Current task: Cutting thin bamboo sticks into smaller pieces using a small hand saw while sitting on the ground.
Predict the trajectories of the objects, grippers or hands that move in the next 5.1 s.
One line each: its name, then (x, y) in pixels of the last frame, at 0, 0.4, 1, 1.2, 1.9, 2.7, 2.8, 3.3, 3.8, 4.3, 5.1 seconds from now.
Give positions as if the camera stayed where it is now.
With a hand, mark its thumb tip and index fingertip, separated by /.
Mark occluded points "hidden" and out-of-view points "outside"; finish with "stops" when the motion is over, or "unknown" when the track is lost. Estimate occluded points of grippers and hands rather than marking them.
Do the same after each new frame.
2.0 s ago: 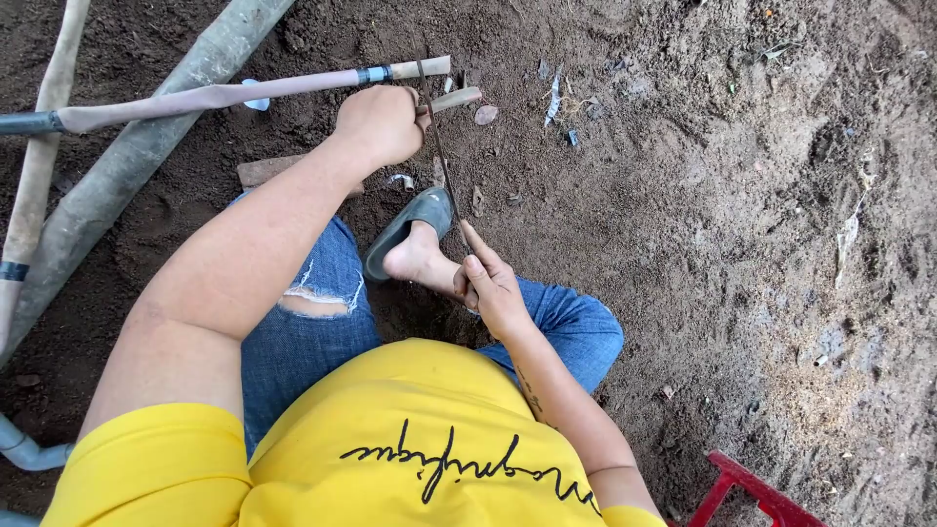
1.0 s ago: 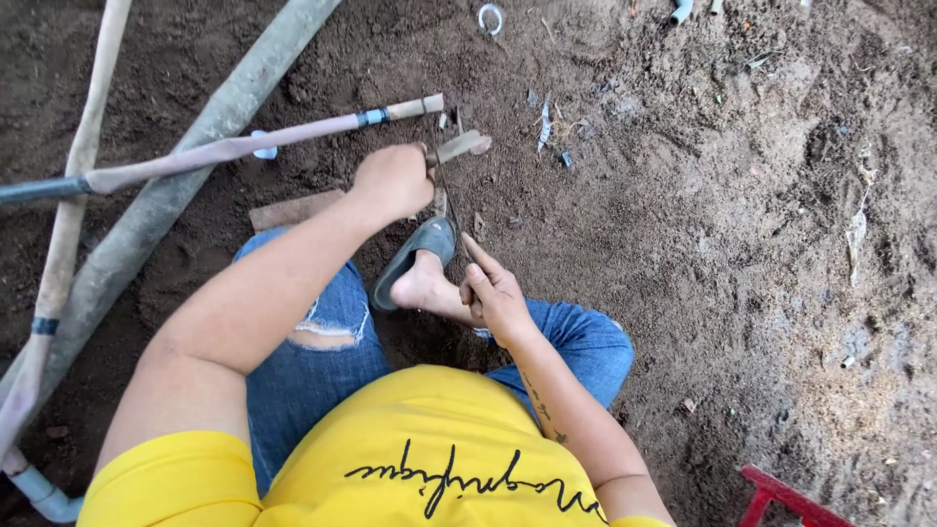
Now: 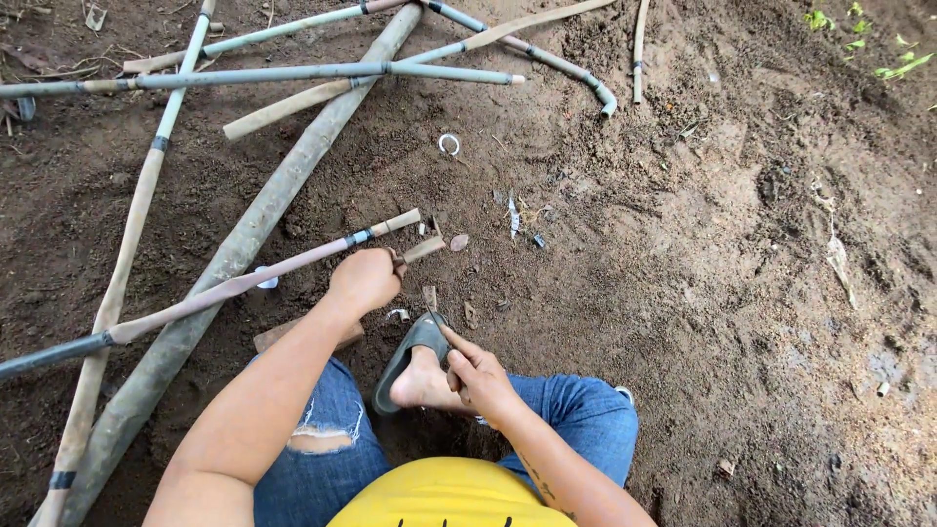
short flat tan stick: (414, 252) (437, 275) (420, 259) (446, 293) (444, 293) (451, 297) (444, 284) (434, 277) (449, 302) (435, 284) (436, 287)
left hand: (400, 269)/(386, 278) (415, 289)/(409, 296) (398, 279)/(388, 287) (416, 306)/(412, 313) (411, 313)/(407, 319) (418, 317)/(414, 320) (411, 307)/(411, 311) (404, 297)/(401, 303) (426, 319)/(422, 321) (413, 302)/(402, 304) (421, 303)/(406, 315)
right hand: (455, 353)/(445, 328) (459, 337)/(449, 313) (457, 346)/(447, 323) (459, 334)/(450, 310) (456, 338)/(447, 315) (459, 333)/(451, 309) (459, 336)/(451, 312) (452, 347)/(444, 321) (454, 339)/(446, 315) (449, 350)/(441, 322) (448, 347)/(439, 319)

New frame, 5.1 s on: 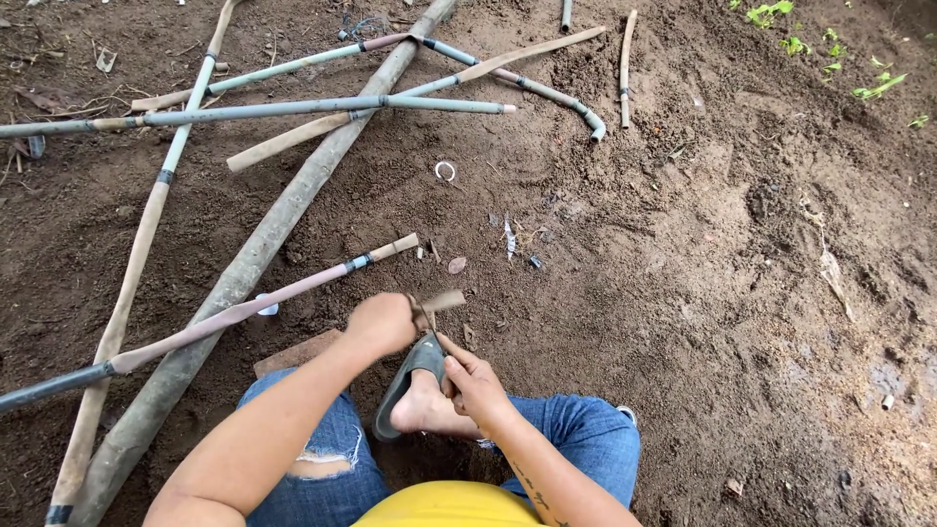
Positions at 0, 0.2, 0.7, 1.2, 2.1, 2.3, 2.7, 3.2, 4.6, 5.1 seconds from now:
long thin blade with wooden handle: (429, 325) (432, 323) (428, 326) (434, 318) (433, 311) (433, 300) (440, 280) (428, 293) (435, 309) (429, 316)
short flat tan stick: (435, 303) (441, 308) (428, 296) (445, 319) (433, 292) (435, 268) (417, 275) (417, 274) (441, 292) (425, 268)
left hand: (420, 319)/(406, 332) (418, 322)/(409, 329) (416, 311)/(400, 324) (415, 332)/(407, 334) (415, 307)/(413, 313) (418, 288)/(406, 293) (410, 292)/(402, 298) (411, 292)/(403, 301) (420, 311)/(414, 313) (408, 291)/(403, 295)
right hand: (448, 361)/(438, 334) (453, 355)/(444, 330) (448, 363)/(439, 336) (451, 355)/(442, 330) (458, 356)/(452, 329) (457, 346)/(449, 319) (475, 346)/(465, 320) (467, 352)/(457, 330) (461, 347)/(450, 326) (455, 356)/(444, 333)

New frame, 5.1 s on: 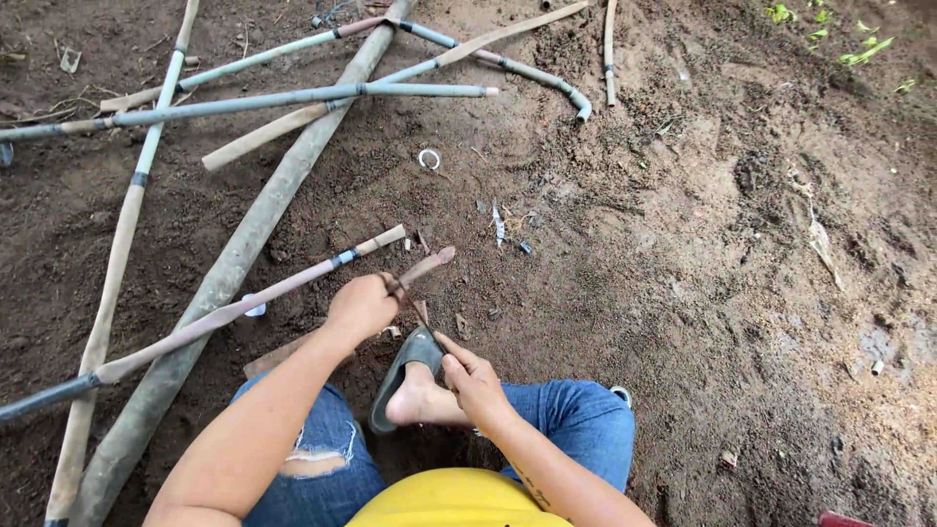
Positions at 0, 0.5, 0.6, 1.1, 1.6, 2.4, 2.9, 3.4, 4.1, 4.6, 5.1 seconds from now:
short flat tan stick: (416, 271) (428, 294) (439, 307) (421, 283) (425, 294) (438, 311) (432, 297) (431, 299) (429, 295) (442, 309) (425, 289)
left hand: (399, 295)/(394, 299) (396, 318)/(404, 324) (410, 326)/(412, 331) (401, 301)/(397, 315) (408, 309)/(400, 325) (412, 328)/(407, 341) (411, 317)/(408, 326) (407, 319)/(406, 328) (405, 318)/(407, 325) (416, 328)/(414, 332) (403, 307)/(399, 315)

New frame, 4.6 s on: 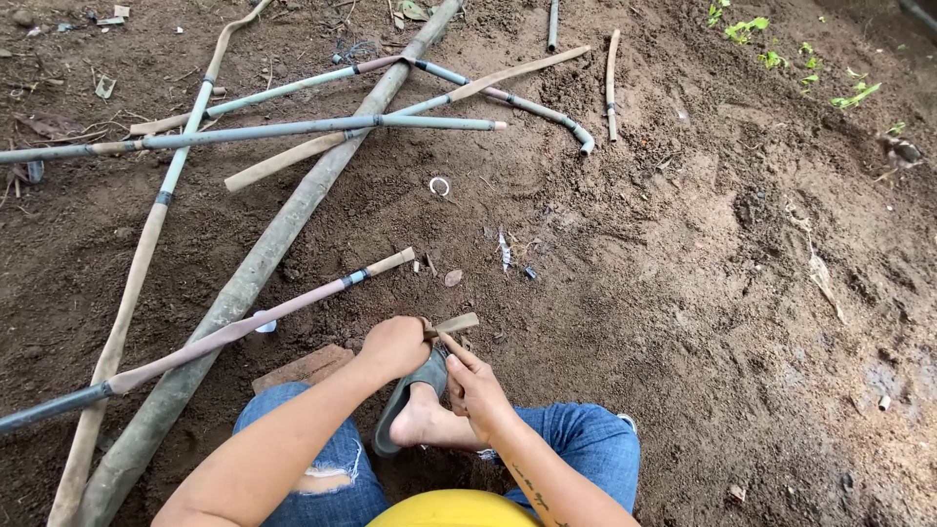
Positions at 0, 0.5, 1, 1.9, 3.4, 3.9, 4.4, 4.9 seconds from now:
short flat tan stick: (448, 325) (432, 305) (439, 322) (435, 311) (430, 303) (424, 295) (441, 321) (439, 318)
left hand: (422, 342)/(420, 347) (410, 322)/(406, 330) (417, 340)/(414, 354) (418, 329)/(410, 341) (416, 320)/(408, 331) (408, 313)/(398, 327) (419, 339)/(415, 351) (419, 335)/(413, 348)

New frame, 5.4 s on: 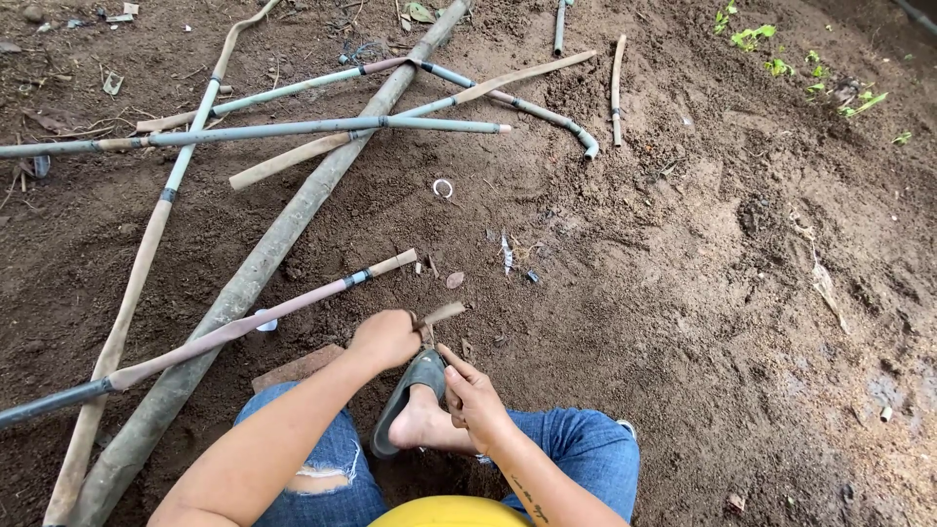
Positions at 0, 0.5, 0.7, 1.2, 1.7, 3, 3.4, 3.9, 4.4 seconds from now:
short flat tan stick: (436, 315) (448, 329) (440, 320) (448, 331) (429, 306) (443, 323) (437, 314) (439, 321) (442, 323)

